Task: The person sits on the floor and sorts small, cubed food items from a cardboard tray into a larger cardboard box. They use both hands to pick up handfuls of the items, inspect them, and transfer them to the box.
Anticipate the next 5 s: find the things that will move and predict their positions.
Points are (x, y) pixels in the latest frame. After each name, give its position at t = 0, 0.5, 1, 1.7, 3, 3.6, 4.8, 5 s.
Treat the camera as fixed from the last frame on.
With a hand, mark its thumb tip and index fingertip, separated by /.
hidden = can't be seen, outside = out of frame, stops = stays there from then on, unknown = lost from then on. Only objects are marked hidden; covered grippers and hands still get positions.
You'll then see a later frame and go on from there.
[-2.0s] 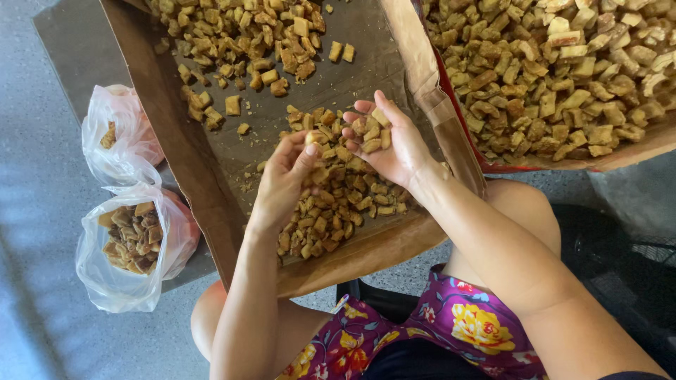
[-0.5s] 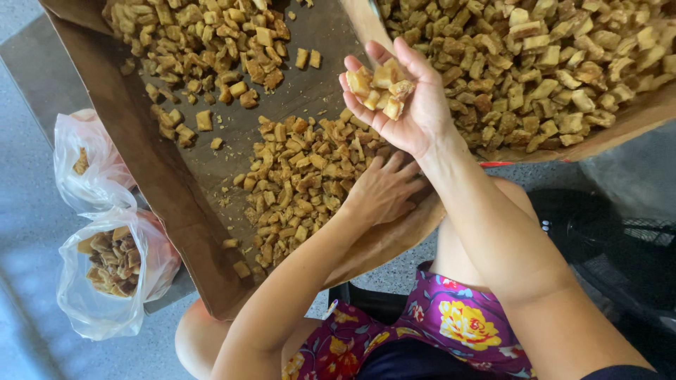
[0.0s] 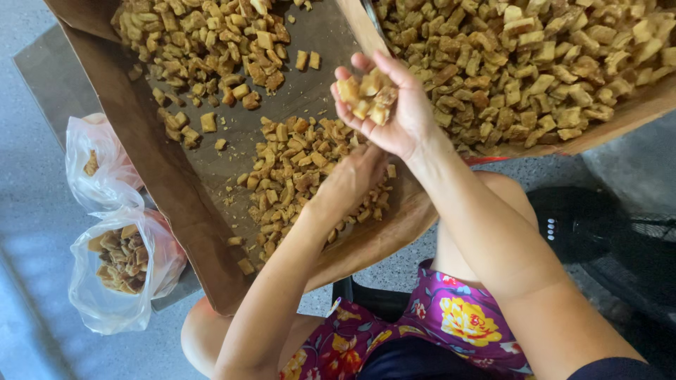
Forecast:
handful of golden food cubes: (368, 96) (382, 85) (375, 90) (335, 127) (508, 24) hidden hidden hidden
left hand: (381, 160)/(381, 154) (386, 172)/(398, 144) (378, 161)/(385, 147) (287, 127)/(280, 115) (243, 160)/(244, 151) (259, 182)/(248, 158) (258, 148)/(288, 143) (258, 151)/(294, 140)
right hand: (376, 53)/(356, 62) (397, 40)/(371, 46) (389, 44)/(365, 53) (356, 76)/(321, 91) outside (317, 153)/(303, 136) (326, 122)/(315, 137) (324, 122)/(303, 140)

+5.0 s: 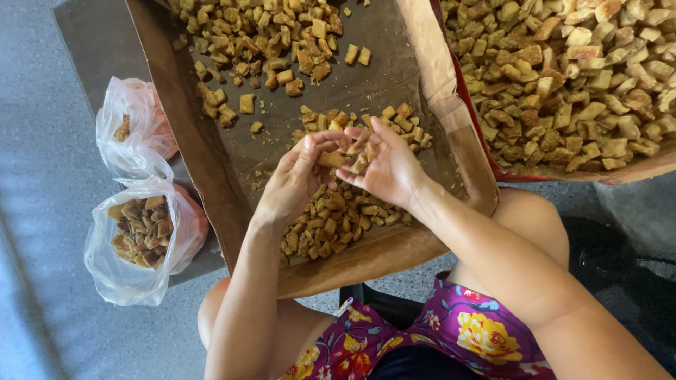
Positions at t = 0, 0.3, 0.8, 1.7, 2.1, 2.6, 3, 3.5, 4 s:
handful of golden food cubes: (349, 155) (353, 163) (396, 132) (390, 140) (397, 127) (404, 127) (403, 129) (381, 135) (381, 144)
left hand: (309, 138)/(343, 133) (320, 151)/(353, 141) (343, 181)/(342, 149) (308, 144)/(307, 125) (331, 148)/(335, 114) (319, 159)/(331, 133) (333, 148)/(339, 128) (340, 137)/(342, 123) (377, 153)/(401, 104)
right hand: (373, 119)/(349, 134) (368, 123)/(344, 139) (409, 102)/(396, 102) (410, 102)/(382, 115) (431, 91)/(399, 90) (433, 87)/(406, 90) (433, 89)/(405, 94) (414, 98)/(381, 99) (401, 100)/(374, 116)

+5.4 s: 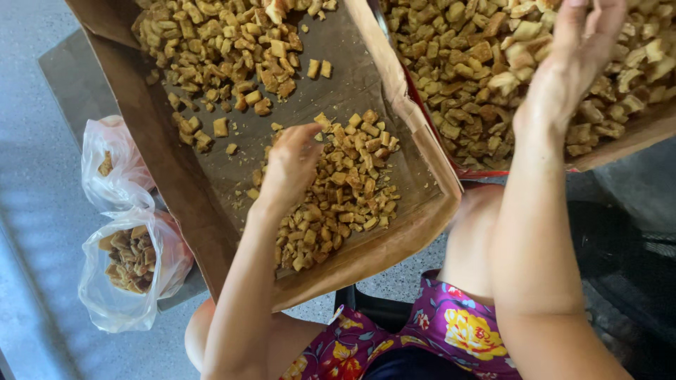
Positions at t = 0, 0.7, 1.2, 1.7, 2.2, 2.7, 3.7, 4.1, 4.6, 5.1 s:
handful of golden food cubes: hidden hidden (291, 155) (341, 152) (336, 155) (369, 119) (375, 117) (364, 129) stops
left hand: (320, 145)/(323, 128) (326, 155)/(321, 141) (274, 138)/(302, 134) (333, 146)/(336, 126) (326, 151)/(332, 134) (307, 146)/(311, 134) (315, 133)/(320, 124) (304, 151)/(303, 138) (309, 173)/(310, 156) (298, 268)/(268, 238)
right hand: (579, 10)/outside (407, 57)/(395, 66) (365, 95)/(354, 99) (359, 109)/(322, 123) (348, 107)/(312, 122) (379, 80)/(363, 92) (392, 77)/(362, 84) (370, 90)/(350, 100) (374, 91)/(361, 98) (374, 93)/(361, 99)

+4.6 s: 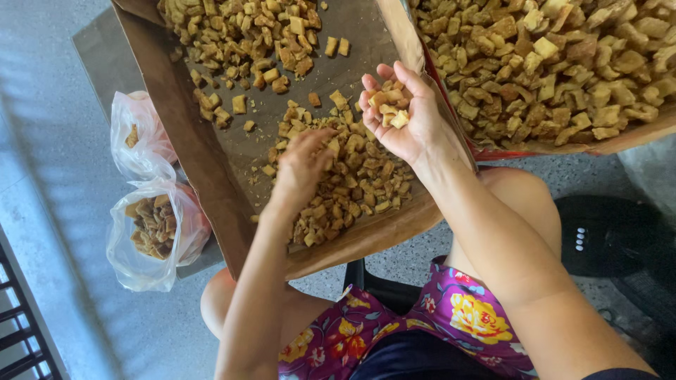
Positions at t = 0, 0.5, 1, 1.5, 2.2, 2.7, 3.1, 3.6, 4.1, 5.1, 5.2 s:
handful of golden food cubes: (390, 104) (390, 106) (384, 109) (385, 110) (383, 111) (381, 111) (371, 116) (387, 98) (385, 97) (372, 111) (369, 108)
left hand: (329, 149)/(331, 132) (314, 244)/(287, 213) (306, 161)/(306, 156) (280, 215)/(257, 197) (343, 212)/(366, 190) (316, 159)/(316, 144) (343, 107)/(342, 84) (349, 177)/(346, 151) (351, 171)/(354, 155) (356, 76)/(364, 59) (327, 76)/(332, 61)
right hand: (399, 64)/(385, 71) (399, 66)/(386, 73) (396, 64)/(374, 74) (384, 77)/(376, 78) (387, 77)/(378, 77) (395, 67)/(369, 76) (383, 69)/(359, 84) (419, 52)/(380, 57) (417, 52)/(383, 64) (400, 69)/(360, 81) (400, 66)/(364, 80)

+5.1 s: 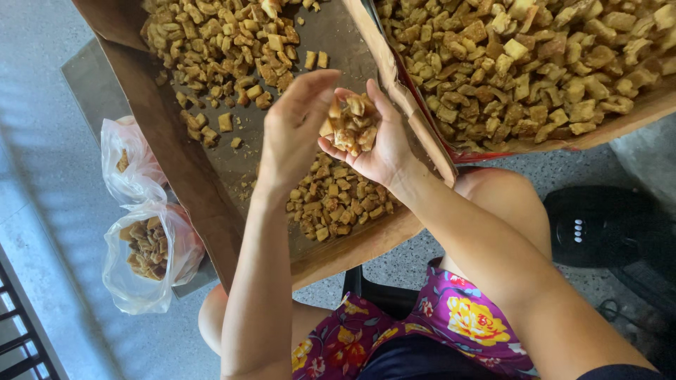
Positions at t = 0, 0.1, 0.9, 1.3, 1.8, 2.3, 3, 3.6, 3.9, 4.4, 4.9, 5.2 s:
handful of golden food cubes: (352, 123) (348, 121) (512, 50) hidden hidden hidden hidden hidden hidden hidden hidden hidden
handful of golden food cubes: hidden hidden hidden hidden hidden hidden (379, 111) (375, 111) (378, 111) (380, 113) (351, 129) (371, 114)
left hand: (331, 92)/(338, 76) (303, 95)/(308, 80) (261, 178)/(261, 167) (304, 194)/(293, 172) (278, 189)/(278, 177) (291, 185)/(290, 176) (380, 199)/(398, 187) (371, 201)/(386, 182) (376, 220)/(387, 198) (370, 210)/(381, 197) (311, 147)/(312, 114) (324, 210)/(332, 176)
right hand: (374, 82)/(338, 96) (374, 79)/(341, 95) outside (388, 61)/(387, 57) (334, 109)/(332, 107) (336, 107)/(334, 106) (375, 75)/(364, 87) (374, 77)/(366, 89) (376, 78)/(369, 89) (376, 81)/(367, 91) (357, 87)/(340, 104) (372, 76)/(358, 92)

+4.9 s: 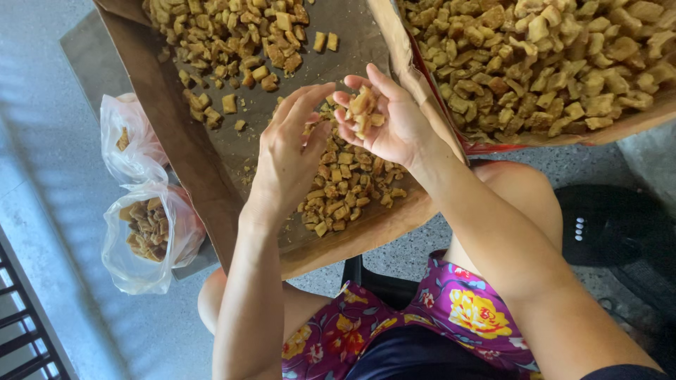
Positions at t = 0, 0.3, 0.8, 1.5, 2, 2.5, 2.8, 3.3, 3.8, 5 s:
handful of golden food cubes: (363, 112) (385, 97) (386, 93) (389, 92) (369, 104) (353, 126) (362, 114) (521, 28) hidden hidden
left hand: (323, 128)/(326, 93) (330, 196)/(340, 162) (334, 189)/(338, 178) (348, 189)/(363, 170) (304, 151)/(306, 127) (342, 106)/(327, 76) (272, 106)/(272, 99) (277, 127)/(279, 100) (283, 127)/(282, 116) (352, 131)/(360, 123)
right hand: (373, 67)/(353, 85) (388, 57)/(372, 73) (403, 51)/(376, 65) (404, 49)/(379, 62) (388, 65)/(353, 71) (370, 79)/(340, 94) (373, 68)/(352, 85) outside (409, 30)/(411, 22) (431, 25)/(402, 50)

